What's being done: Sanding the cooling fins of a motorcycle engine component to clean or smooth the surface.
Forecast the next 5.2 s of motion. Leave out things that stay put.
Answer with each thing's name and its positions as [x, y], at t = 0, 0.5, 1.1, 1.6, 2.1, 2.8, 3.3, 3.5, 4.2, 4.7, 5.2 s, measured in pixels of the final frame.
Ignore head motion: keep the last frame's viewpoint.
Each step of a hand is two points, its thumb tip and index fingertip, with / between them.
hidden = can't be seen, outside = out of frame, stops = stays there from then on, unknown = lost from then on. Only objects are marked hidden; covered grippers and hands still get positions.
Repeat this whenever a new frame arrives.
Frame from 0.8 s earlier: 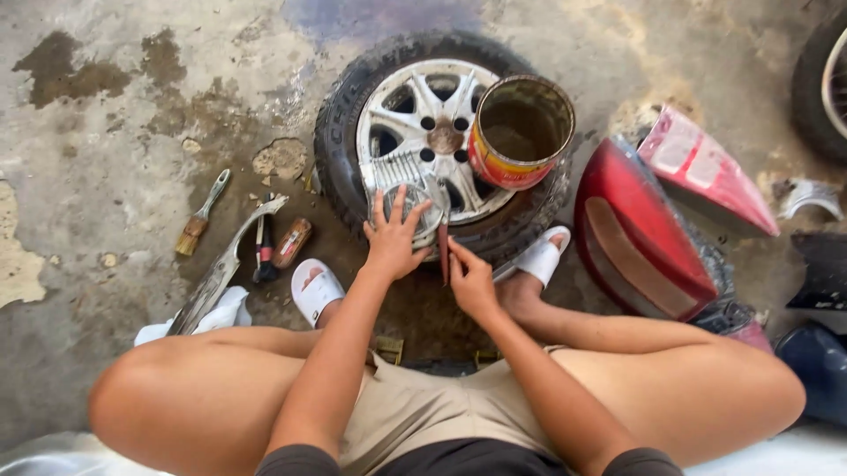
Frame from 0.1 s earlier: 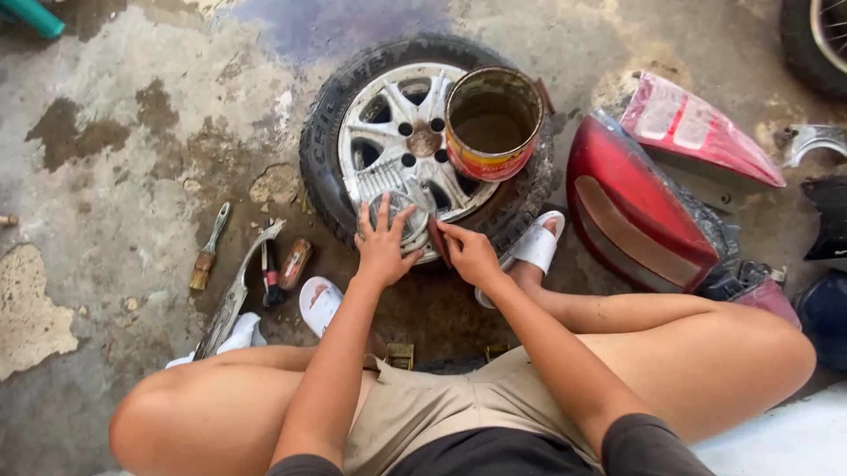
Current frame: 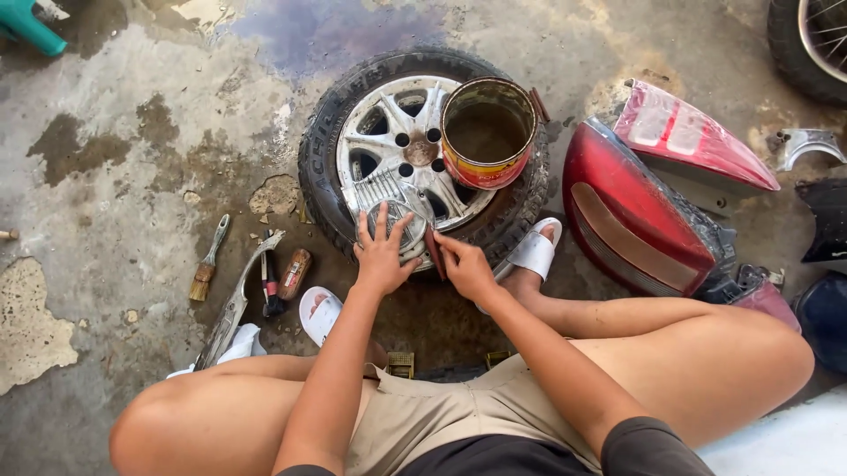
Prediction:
silver finned engine cover: [389, 212] [386, 211] [387, 210] [387, 207] [385, 206] [383, 207] [391, 205] [382, 200] stops
reddish-brown folded sandpaper: [434, 250] [439, 247] [438, 245] [438, 246] [435, 251] [436, 246] [433, 251] [420, 241] [408, 217] [411, 204] [407, 212]
left hand: [419, 259]/[410, 216] [420, 260]/[410, 217] [421, 256]/[408, 215] [424, 256]/[410, 211] [423, 249]/[408, 211] [424, 271]/[407, 211] [406, 262]/[401, 207] [387, 250]/[385, 199] [389, 227]/[381, 183] [388, 223]/[380, 185] [394, 229]/[386, 195]
right hand: [443, 251]/[433, 235] [455, 245]/[440, 231] [449, 241]/[435, 229] [451, 249]/[439, 235] [446, 252]/[434, 236] [446, 248]/[435, 232] [445, 253]/[434, 235] [433, 241]/[422, 223] [415, 213]/[411, 201] [422, 196]/[419, 193] [411, 208]/[409, 208]

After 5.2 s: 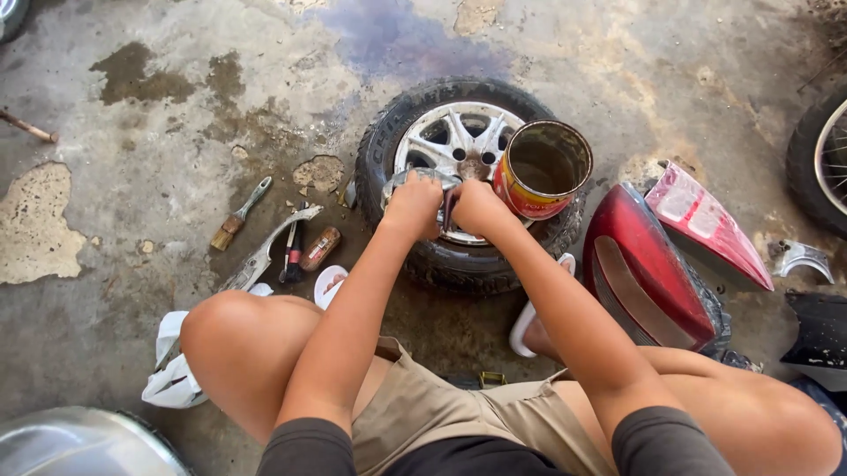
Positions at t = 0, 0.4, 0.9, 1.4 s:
silver finned engine cover: [421, 193] [420, 196] [431, 199] [429, 211]
reddish-brown folded sandpaper: [449, 209] [447, 215] [453, 219] [463, 228]
left hand: [428, 224]/[429, 191] [427, 226]/[428, 205] [431, 229]/[435, 199] [432, 236]/[444, 207]
right hand: [455, 206]/[450, 207] [460, 221]/[456, 224] [462, 221]/[458, 223] [475, 230]/[466, 231]

